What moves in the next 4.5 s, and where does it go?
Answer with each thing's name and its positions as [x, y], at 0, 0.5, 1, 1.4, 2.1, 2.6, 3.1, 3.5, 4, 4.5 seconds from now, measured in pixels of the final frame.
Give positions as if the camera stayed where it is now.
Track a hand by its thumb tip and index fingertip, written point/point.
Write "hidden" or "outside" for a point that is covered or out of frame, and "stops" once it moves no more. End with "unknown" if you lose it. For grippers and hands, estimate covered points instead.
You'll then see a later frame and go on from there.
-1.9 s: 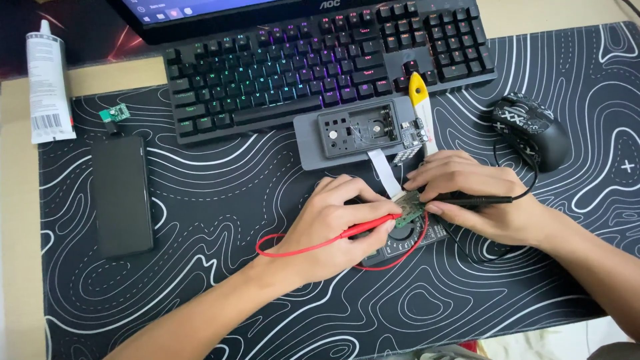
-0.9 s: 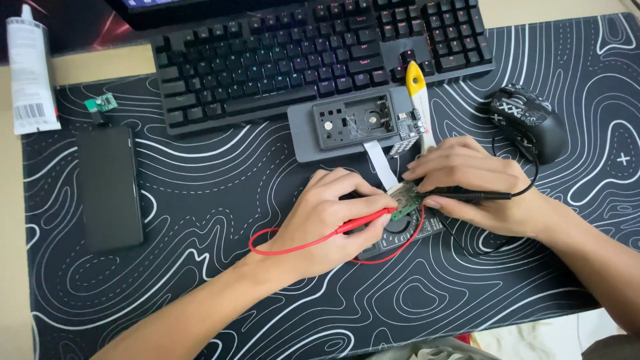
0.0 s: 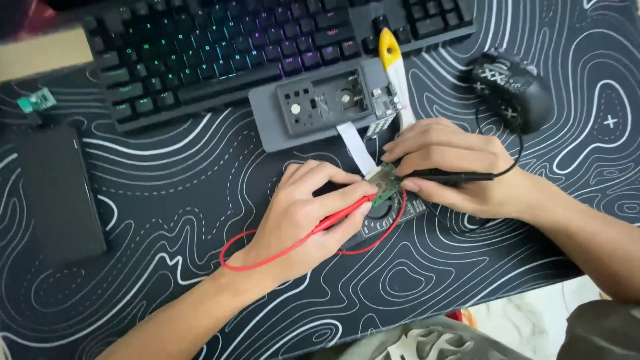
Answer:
red multimeter probe: [343, 213] [342, 215] [342, 216] [342, 217] [342, 217] [337, 214] [339, 205] [340, 200] [339, 204] [346, 210]
black multimeter probe: [448, 177] [459, 137] [439, 147] [439, 147] [454, 159] [448, 155] [444, 154] [448, 153] [446, 152] [447, 160]
right hand: [404, 190]/[394, 175] [423, 128]/[412, 109] [401, 130]/[433, 146] [398, 135]/[431, 146] [420, 176]/[410, 169] [415, 173]/[405, 165] [412, 178]/[406, 164] [412, 174]/[406, 165] [411, 168]/[406, 162] [409, 174]/[404, 164]

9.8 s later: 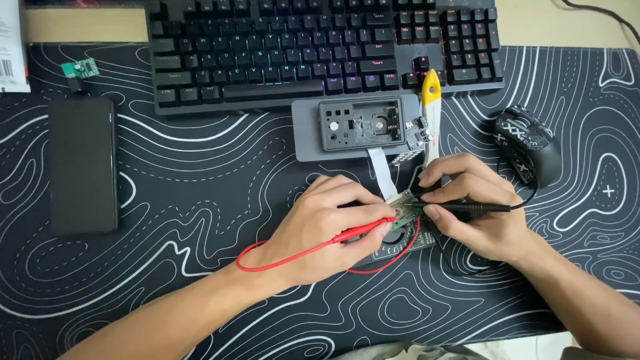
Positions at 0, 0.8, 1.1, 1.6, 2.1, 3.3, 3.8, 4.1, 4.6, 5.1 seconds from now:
red multimeter probe: [361, 230] [362, 230] [363, 230] [364, 230] [365, 230] [365, 230] [367, 230] [363, 229] [365, 231] [353, 218]
black multimeter probe: [466, 207] [465, 208] [466, 208] [465, 209] [466, 208] [464, 209] [465, 209] [464, 206] [462, 204] [449, 192]
left hand: [385, 224]/[394, 222] [387, 225]/[396, 220] [388, 225]/[397, 219] [389, 225]/[399, 217] [390, 226]/[400, 217] [391, 225]/[400, 216] [390, 224]/[399, 216] [388, 224]/[398, 217] [389, 229]/[400, 216] [376, 219]/[387, 209]
right hand: [428, 207]/[428, 204] [428, 208]/[428, 204] [428, 208]/[428, 204] [428, 210]/[428, 204] [428, 210]/[427, 205] [429, 210]/[428, 204] [428, 210]/[428, 204] [428, 210]/[427, 204] [428, 207]/[428, 202] [408, 198]/[414, 192]

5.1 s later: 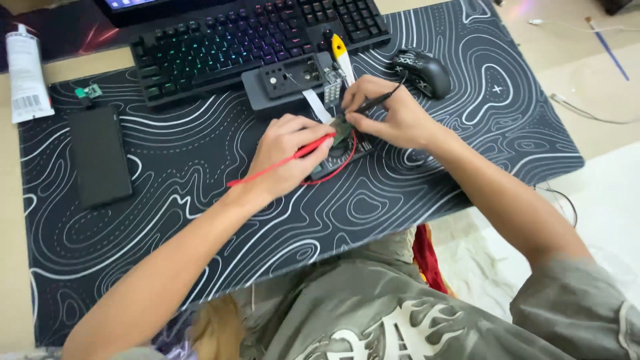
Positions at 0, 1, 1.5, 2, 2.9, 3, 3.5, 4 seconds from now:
red multimeter probe: [313, 146] [324, 154] [328, 150] [326, 161] [316, 157] [316, 158] [310, 147] [312, 141]
black multimeter probe: [371, 104] [388, 114] [386, 107] [386, 125] [384, 120] [384, 121] [390, 117] [343, 108]
left hand: [329, 142]/[335, 132] [339, 153]/[345, 144] [340, 146]/[344, 137] [342, 149]/[344, 145] [333, 146]/[338, 142] [334, 146]/[339, 143] [332, 137]/[336, 127] [338, 147]/[327, 159]
right hand: [346, 117]/[349, 113] [359, 125]/[363, 128] [362, 123]/[361, 120] [366, 137]/[363, 137] [362, 131]/[356, 128] [362, 132]/[353, 128] [366, 134]/[362, 125] [356, 125]/[359, 140]

